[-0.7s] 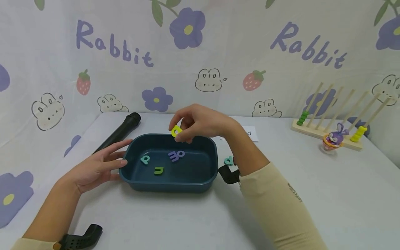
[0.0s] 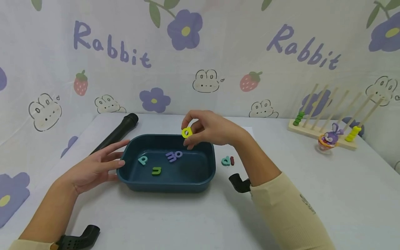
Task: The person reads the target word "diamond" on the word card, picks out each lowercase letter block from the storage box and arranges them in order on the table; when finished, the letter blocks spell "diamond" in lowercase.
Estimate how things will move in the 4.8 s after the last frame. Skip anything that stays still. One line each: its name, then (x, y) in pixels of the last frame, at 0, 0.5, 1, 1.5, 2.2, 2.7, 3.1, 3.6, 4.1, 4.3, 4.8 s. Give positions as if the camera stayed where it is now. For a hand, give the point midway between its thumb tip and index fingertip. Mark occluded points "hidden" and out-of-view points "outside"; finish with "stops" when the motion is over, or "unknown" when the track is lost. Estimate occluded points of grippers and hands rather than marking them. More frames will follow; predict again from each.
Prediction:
yellow letter a block: (187, 133) (190, 139) (201, 142) (218, 143) (235, 149) (240, 155) (240, 159) (239, 162) stops
right hand: (189, 136) (193, 140) (205, 143) (221, 144) (236, 150) (241, 155) (241, 158) (239, 160) (239, 159) (239, 159) (237, 153)

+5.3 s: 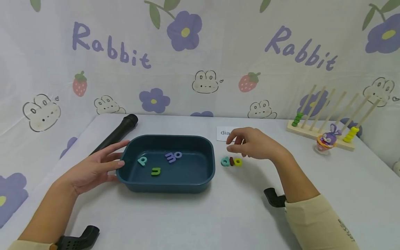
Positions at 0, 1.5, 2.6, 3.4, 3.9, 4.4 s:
purple letter m block: (170, 157) (170, 157) (170, 157) (171, 158) (167, 163) (165, 165)
right hand: (229, 146) (191, 133) (174, 137) (173, 154) (172, 158) (174, 162)

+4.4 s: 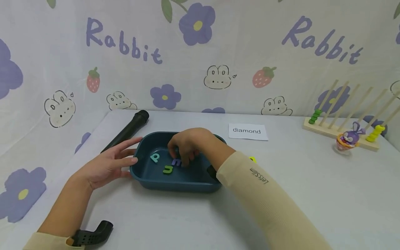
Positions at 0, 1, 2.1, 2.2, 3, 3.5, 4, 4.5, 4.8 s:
purple letter m block: (176, 162) (172, 159) (168, 145) (167, 144) (175, 138) (189, 137) (201, 136) (214, 138) (225, 139)
right hand: (185, 160) (183, 155) (178, 144) (178, 142) (186, 137) (198, 136) (209, 135) (220, 138) (231, 140)

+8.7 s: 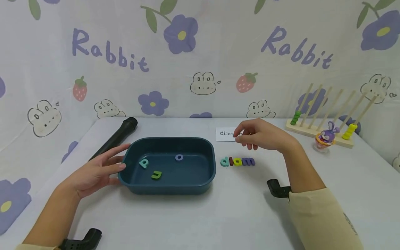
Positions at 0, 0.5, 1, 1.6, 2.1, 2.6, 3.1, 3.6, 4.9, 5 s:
purple letter o block: (179, 158) (179, 158) (179, 158) (179, 158) (179, 158) (178, 158) (165, 165) (164, 166) (159, 149) (161, 147)
right hand: (236, 139) (221, 134) (202, 131) (184, 134) (180, 141) (180, 154) (171, 157) (171, 164) (167, 148) (168, 146)

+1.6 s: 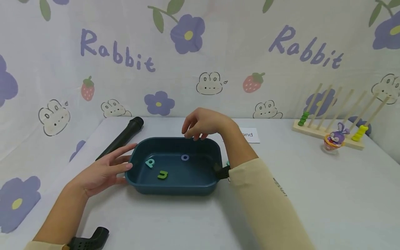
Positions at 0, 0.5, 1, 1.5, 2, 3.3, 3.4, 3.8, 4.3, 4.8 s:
purple letter o block: (185, 158) (185, 158) (184, 158) (171, 165) (171, 166) (166, 149) (167, 147) (172, 145) (179, 142) (190, 141)
right hand: (190, 135) (186, 142) (186, 154) (177, 157) (177, 164) (174, 148) (174, 146) (179, 144) (185, 142) (196, 141)

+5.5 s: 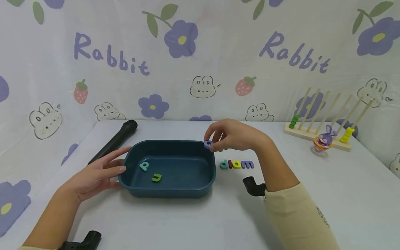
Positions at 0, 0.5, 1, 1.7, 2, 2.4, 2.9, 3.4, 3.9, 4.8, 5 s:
purple letter o block: (208, 144) (227, 148) (245, 150) (257, 158) (258, 161) (258, 164) stops
right hand: (211, 144) (228, 148) (243, 150) (254, 157) (256, 160) (255, 162) (255, 162) (255, 156) (248, 145) (225, 140) (219, 139)

